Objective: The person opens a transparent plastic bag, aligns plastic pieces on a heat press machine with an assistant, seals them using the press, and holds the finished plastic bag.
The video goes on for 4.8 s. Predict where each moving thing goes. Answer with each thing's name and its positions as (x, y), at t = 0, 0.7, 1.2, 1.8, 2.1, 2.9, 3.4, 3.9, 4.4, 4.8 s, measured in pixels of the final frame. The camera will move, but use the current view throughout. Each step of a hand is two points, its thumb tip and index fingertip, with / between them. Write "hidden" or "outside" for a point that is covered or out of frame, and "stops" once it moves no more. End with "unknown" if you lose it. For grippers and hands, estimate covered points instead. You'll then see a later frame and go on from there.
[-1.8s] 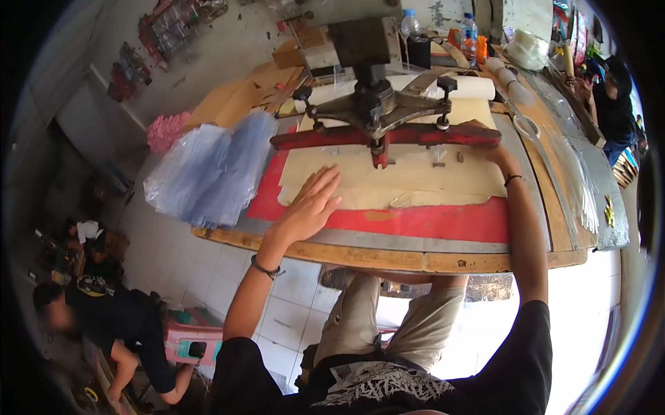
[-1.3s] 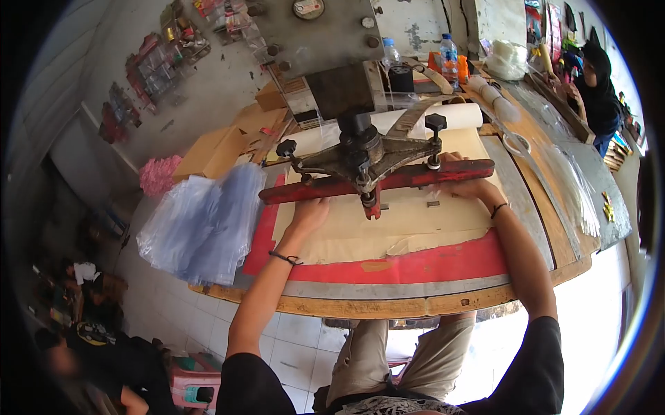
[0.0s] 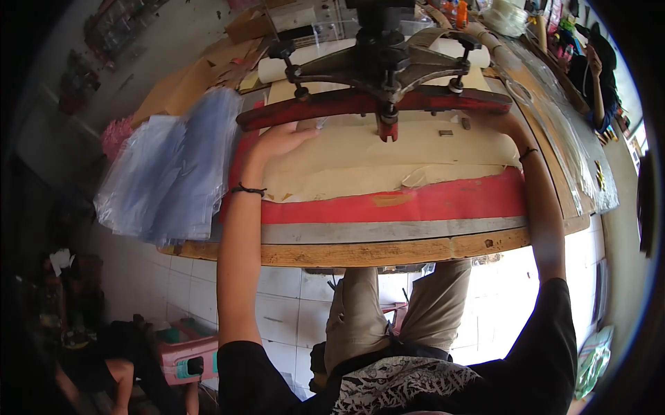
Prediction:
left hand: (318, 129)/(310, 105) (327, 132)/(318, 109) (331, 121)/(314, 121) (331, 114)/(324, 111) (332, 117)/(324, 113) (336, 118)/(327, 113) (333, 118)/(327, 108) (325, 116)/(324, 113) (328, 118)/(325, 112) (327, 119)/(330, 110)
right hand: (463, 113)/(457, 103) (466, 109)/(462, 95) (462, 101)/(454, 88) (460, 107)/(454, 91) (456, 110)/(451, 95) (453, 109)/(449, 95) (456, 111)/(453, 98) (459, 113)/(456, 101) stops

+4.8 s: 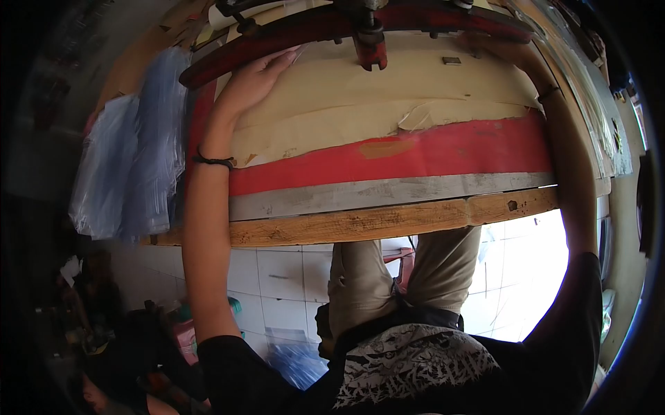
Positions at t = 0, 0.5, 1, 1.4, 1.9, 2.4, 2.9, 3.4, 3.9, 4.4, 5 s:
left hand: (292, 54)/(297, 44) (295, 56)/(294, 46) (341, 91)/(335, 50) (379, 87)/(377, 50) (381, 88)/(384, 53) (335, 95)/(301, 57) (366, 89)/(346, 55) (372, 81)/(362, 57) (372, 77)/(366, 62) (374, 84)/(364, 62) (369, 90)/(358, 52)
right hand: (465, 37)/(462, 26) (464, 44)/(461, 29) (463, 43)/(457, 27) (465, 40)/(455, 24) (461, 39)/(461, 32) (463, 44)/(459, 36) (463, 45)/(460, 32) (461, 43)/(457, 27) (467, 45)/(467, 42) (469, 48)/(471, 47) (473, 54)/(476, 45)

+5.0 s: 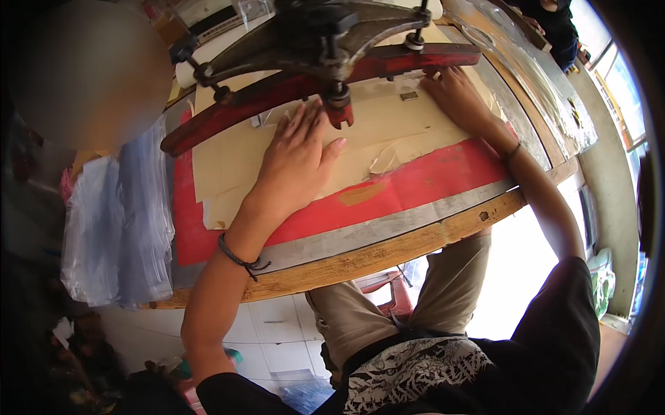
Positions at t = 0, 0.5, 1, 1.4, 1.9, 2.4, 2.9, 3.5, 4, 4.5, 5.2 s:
transparent plastic bag: (348, 102) (350, 115) (336, 117) (338, 116) (340, 117) (338, 117) (337, 121) (340, 121) stops
left hand: (339, 140)/(324, 105) (337, 145)/(316, 105) (298, 164)/(256, 114) (305, 174)/(262, 111) (300, 170)/(269, 117) (306, 172)/(265, 121) (319, 176)/(265, 126) (307, 156)/(325, 134) (308, 226)/(268, 183) (305, 235)/(267, 195) (306, 233)/(267, 193)
right hand: (427, 84)/(429, 74) (432, 102)/(420, 87) (432, 104)/(423, 88) (432, 106)/(423, 89) (435, 107)/(421, 86) (431, 107)/(425, 89) (432, 108)/(425, 88) (428, 107)/(421, 87) (434, 144)/(437, 105) (454, 174)/(458, 135) unknown

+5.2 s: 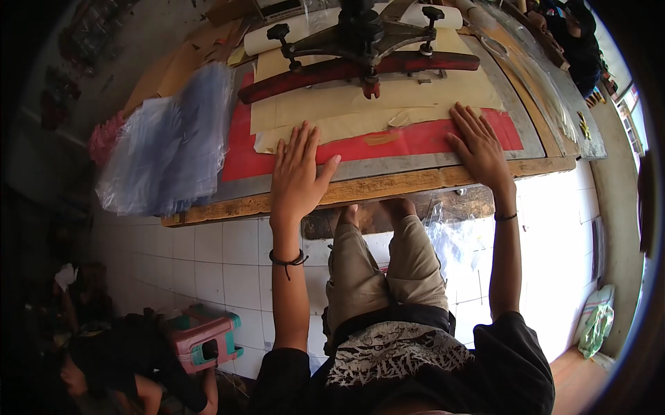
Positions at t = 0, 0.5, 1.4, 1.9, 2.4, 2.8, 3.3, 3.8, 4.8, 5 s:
clear plastic strip: hidden hidden hidden hidden hidden hidden (562, 116) (574, 107) (394, 124) (383, 105)
left hand: (336, 159)/(313, 127) (335, 158)/(313, 126) (334, 155)/(315, 127) (329, 108)/(324, 88) (327, 108)/(326, 88) (329, 109)/(326, 87) (329, 108)/(328, 86) (329, 110)/(326, 87) (352, 125)/(354, 133) (338, 112)/(342, 114)

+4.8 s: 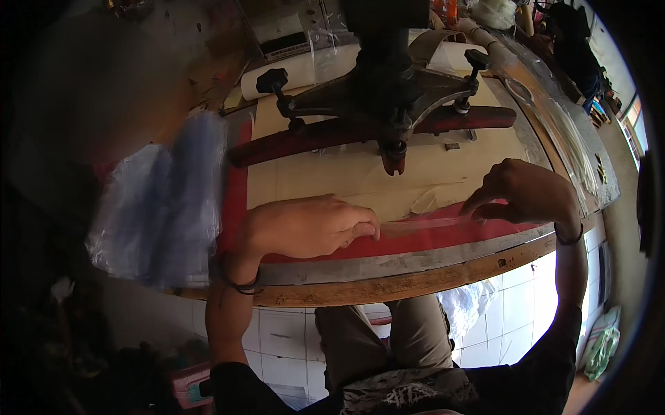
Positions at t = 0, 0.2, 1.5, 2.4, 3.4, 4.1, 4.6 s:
clear plastic strip: (421, 223) (408, 191) (414, 171) (410, 173) (408, 162) stops
left hand: (371, 228)/(371, 233) (352, 200)/(357, 200) (368, 179)/(374, 175) (359, 177)/(367, 171) stops
right hand: (484, 215)/(472, 207) (460, 194)/(453, 189) (460, 167)/(453, 160) (459, 167)/(452, 161) (453, 156)/(447, 149) (448, 157)/(442, 148) (448, 154)/(443, 147)

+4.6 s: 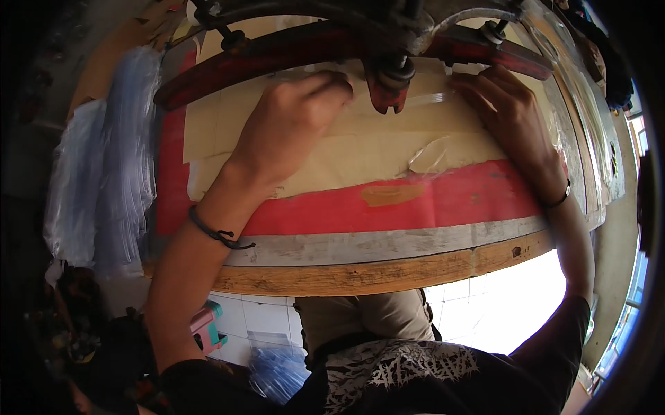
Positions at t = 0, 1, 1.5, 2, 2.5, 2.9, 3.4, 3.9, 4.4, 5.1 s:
clear plastic strip: (407, 100) (409, 99) (410, 98) (409, 98) (412, 100) (423, 101) stops
left hand: (334, 105)/(343, 96) (335, 104)/(345, 92) (334, 104)/(345, 93) (337, 102)/(347, 94) (333, 113)/(345, 103) (357, 145)/(354, 135) (324, 297)/(318, 232) (291, 274)/(316, 241) (293, 276)/(313, 248) (294, 275)/(315, 247)
right hand: (468, 92)/(462, 81) (472, 96)/(465, 81) (470, 93)/(465, 81) (470, 92)/(465, 82) (481, 110)/(468, 92) (507, 195)/(506, 167) (491, 249)/(503, 210) (504, 253)/(513, 224) stops

